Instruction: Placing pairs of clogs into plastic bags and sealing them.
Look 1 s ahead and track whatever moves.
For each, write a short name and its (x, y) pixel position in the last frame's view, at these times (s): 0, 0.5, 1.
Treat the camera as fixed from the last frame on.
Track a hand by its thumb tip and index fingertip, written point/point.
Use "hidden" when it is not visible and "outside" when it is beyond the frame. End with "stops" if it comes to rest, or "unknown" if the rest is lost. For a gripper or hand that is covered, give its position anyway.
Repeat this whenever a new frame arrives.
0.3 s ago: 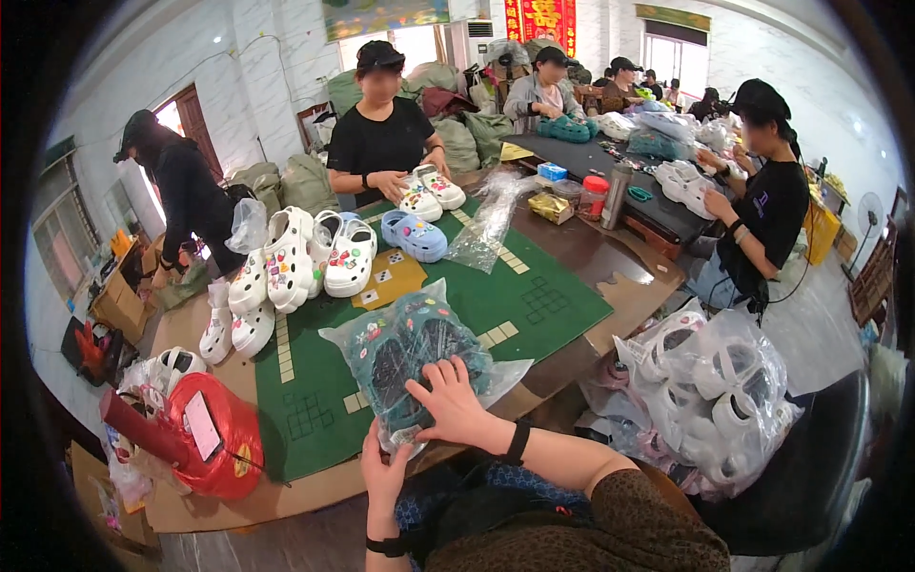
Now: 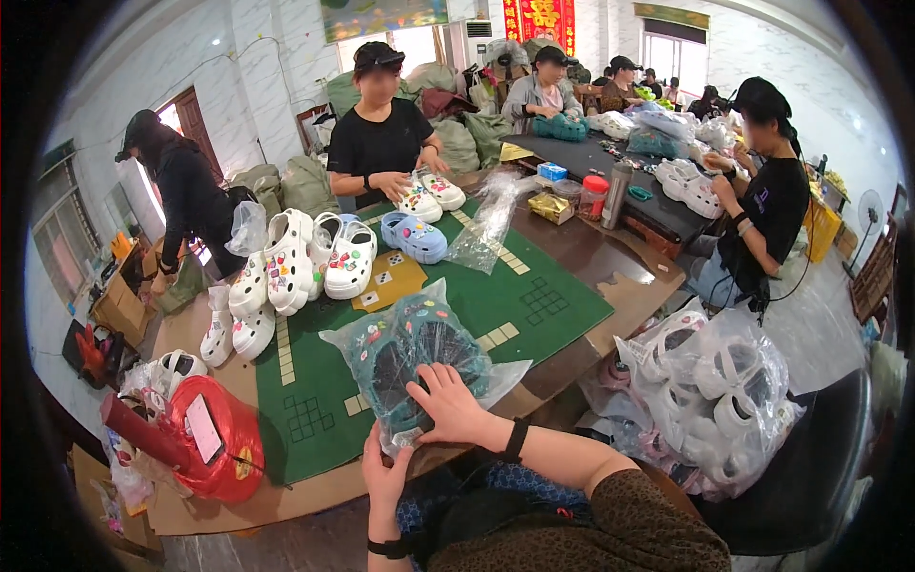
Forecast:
bagged pair of teal clogs: (412, 362) (463, 344) (631, 290)
left hand: (408, 449)/(380, 422) (407, 449)/(393, 429) (415, 450)/(402, 434)
right hand: (421, 437)/(410, 386) (448, 420)/(458, 379) (594, 306)/(618, 284)

